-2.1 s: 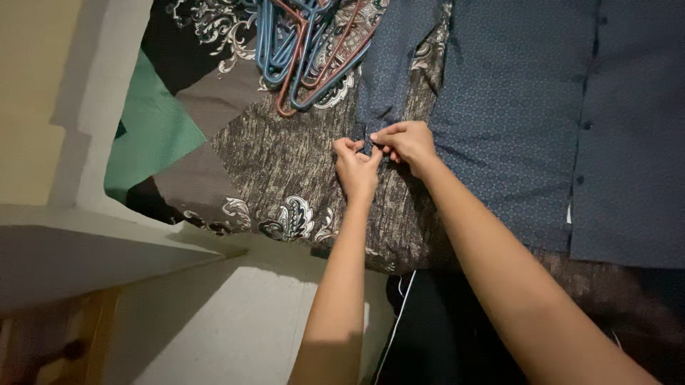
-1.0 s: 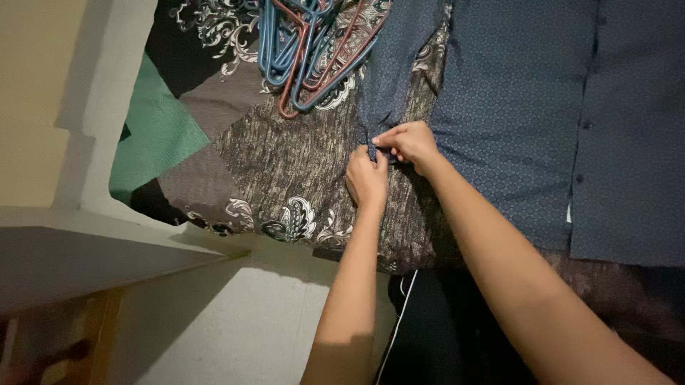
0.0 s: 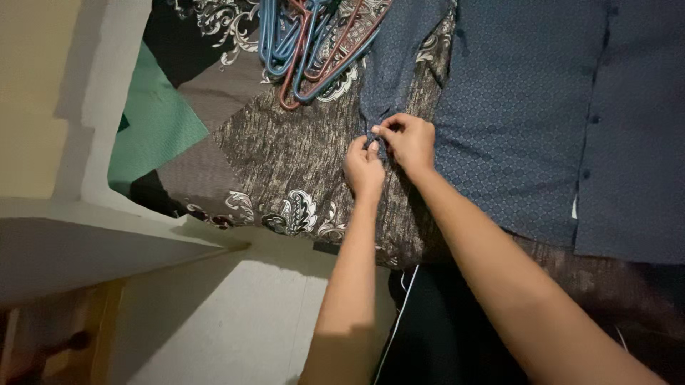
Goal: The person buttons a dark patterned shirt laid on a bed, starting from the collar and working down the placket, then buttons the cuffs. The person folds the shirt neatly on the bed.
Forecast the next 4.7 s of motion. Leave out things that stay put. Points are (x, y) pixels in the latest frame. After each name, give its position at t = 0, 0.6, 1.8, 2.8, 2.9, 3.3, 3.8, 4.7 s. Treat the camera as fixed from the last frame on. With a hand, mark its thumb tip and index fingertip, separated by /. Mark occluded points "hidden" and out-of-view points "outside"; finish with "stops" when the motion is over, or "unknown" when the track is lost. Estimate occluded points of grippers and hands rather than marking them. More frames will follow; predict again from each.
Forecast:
dark blue patterned shirt: (565, 94) (558, 93) (562, 93) (578, 99) (583, 95) (587, 68) (604, 43) outside
left hand: (374, 145)/(369, 141) (368, 137)/(368, 147) (366, 139)/(373, 142) (365, 143)/(359, 136) (361, 141)/(356, 135) (364, 135)/(360, 126) (347, 140)/(329, 132) outside
right hand: (375, 129)/(382, 129) (373, 145)/(379, 143) (378, 144)/(378, 138) (373, 139)/(381, 138) (380, 156)/(389, 143) (643, 166)/(667, 143) outside outside

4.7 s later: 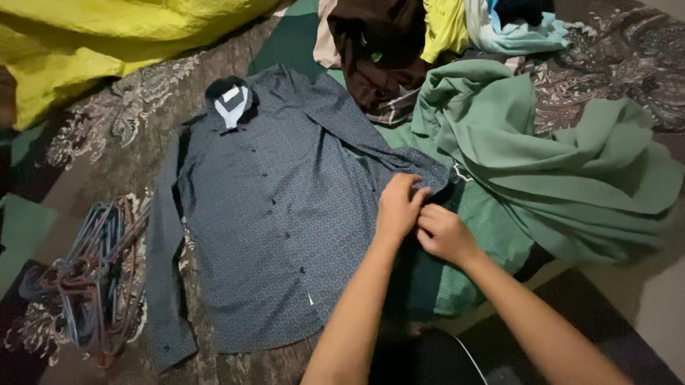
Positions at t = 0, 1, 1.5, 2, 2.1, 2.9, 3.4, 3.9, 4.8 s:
dark blue patterned shirt: (278, 209) (283, 206) (283, 205) (280, 208) (282, 204) (293, 208) stops
left hand: (424, 190)/(415, 180) (429, 181)/(431, 172) (385, 193)/(396, 179) (367, 212)/(352, 219) (364, 211)/(354, 216) (422, 229)/(416, 215) (425, 231)/(421, 222) (428, 231)/(424, 226) (428, 232)/(424, 228)
right hand: (423, 223)/(420, 216) (448, 175)/(442, 163) (425, 183)/(440, 164) (404, 203)/(419, 181) (408, 203)/(423, 185) (436, 228)/(434, 215) (446, 227)/(436, 219) (442, 226)/(445, 219) (442, 230)/(457, 221)

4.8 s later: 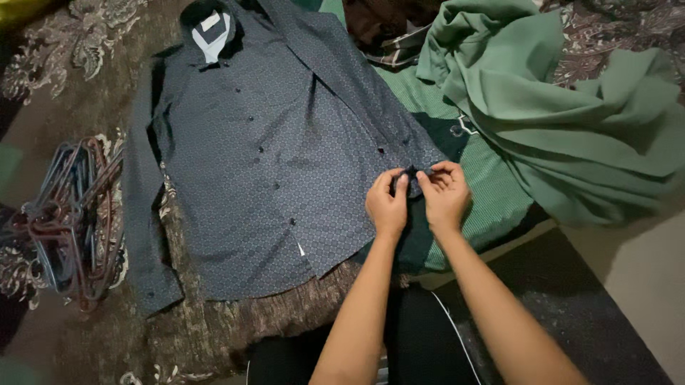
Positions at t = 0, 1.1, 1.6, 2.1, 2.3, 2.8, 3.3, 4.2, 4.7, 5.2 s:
left hand: (404, 176)/(401, 173) (399, 181)/(392, 175) (400, 191)/(398, 184) (399, 183)/(396, 181) (409, 180)/(403, 182) (413, 186)/(409, 180) (412, 188)/(409, 181) stops
right hand: (419, 175)/(435, 167) (414, 181)/(422, 170) (417, 183)/(418, 174) (418, 184)/(422, 171) (418, 184)/(421, 176) (419, 185)/(420, 178) (421, 187)/(420, 181) (424, 189)/(429, 179) (420, 182)/(435, 173) (423, 183)/(442, 180)

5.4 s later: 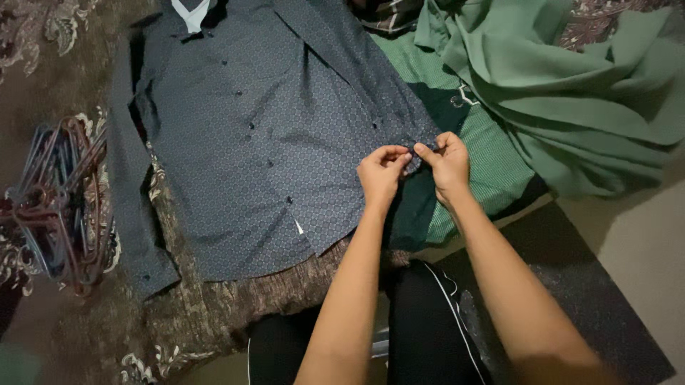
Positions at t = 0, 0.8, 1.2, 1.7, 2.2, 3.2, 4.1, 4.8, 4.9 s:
dark blue patterned shirt: (256, 128) (256, 126) (254, 128) (259, 130) (240, 111) (225, 136) (283, 159) (267, 135) (268, 136)
left hand: (408, 154)/(405, 151) (403, 146)/(401, 150) (410, 152)/(401, 150) (412, 153)/(405, 154) (295, 240)/(281, 216) (199, 272)/(176, 261) (239, 245)/(239, 237) (194, 60)/(184, 70) (195, 63)/(189, 70)
right hand: (416, 148)/(436, 147) (413, 154)/(431, 140) (416, 153)/(432, 139) (424, 150)/(445, 132) (417, 158)/(428, 141) (357, 169)/(351, 141) (358, 168)/(357, 160) (225, 34)/(237, 26) (224, 36)/(235, 24)

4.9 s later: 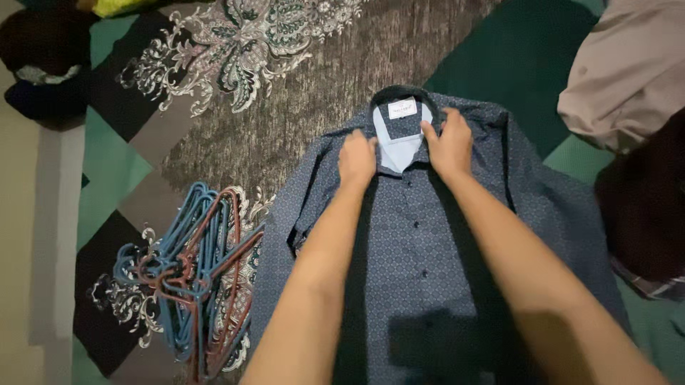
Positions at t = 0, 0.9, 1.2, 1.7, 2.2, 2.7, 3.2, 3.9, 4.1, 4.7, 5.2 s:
dark blue patterned shirt: (425, 262) (420, 266) (421, 273) (431, 277) (431, 263) (458, 286) (504, 330) (516, 374) (524, 380) outside outside
left hand: (373, 138)/(359, 139) (366, 139)/(353, 117) (304, 216)/(282, 193) (283, 284)/(268, 261) (292, 331)/(289, 324) (336, 324)/(341, 325) (409, 211)/(434, 181) (500, 237)/(512, 239) (424, 239)/(428, 232) outside outside
right hand: (425, 125)/(443, 114) (441, 122)/(444, 111) (454, 181)/(452, 177) (369, 253)/(363, 247) (348, 209)/(347, 216) (386, 197)/(399, 182) (542, 376)/(523, 323) outside outside outside outside

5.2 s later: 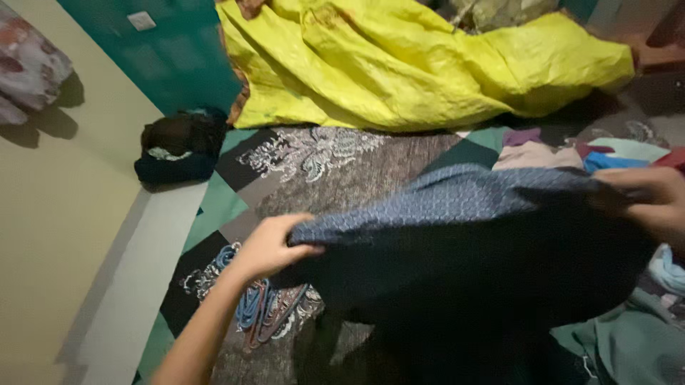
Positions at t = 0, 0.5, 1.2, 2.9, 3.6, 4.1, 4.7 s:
dark blue patterned shirt: (471, 273) (461, 277) (458, 308) (423, 278) (435, 292) stops
left hand: (318, 253)/(311, 233) (273, 307)/(297, 298) (249, 265)/(250, 250) (355, 173)/(356, 166) (397, 240)/(377, 221) (393, 308)/(375, 283) (404, 353)/(388, 324)
right hand: (604, 213)/(599, 207) (584, 200)/(574, 189) (583, 217)/(563, 196) unknown

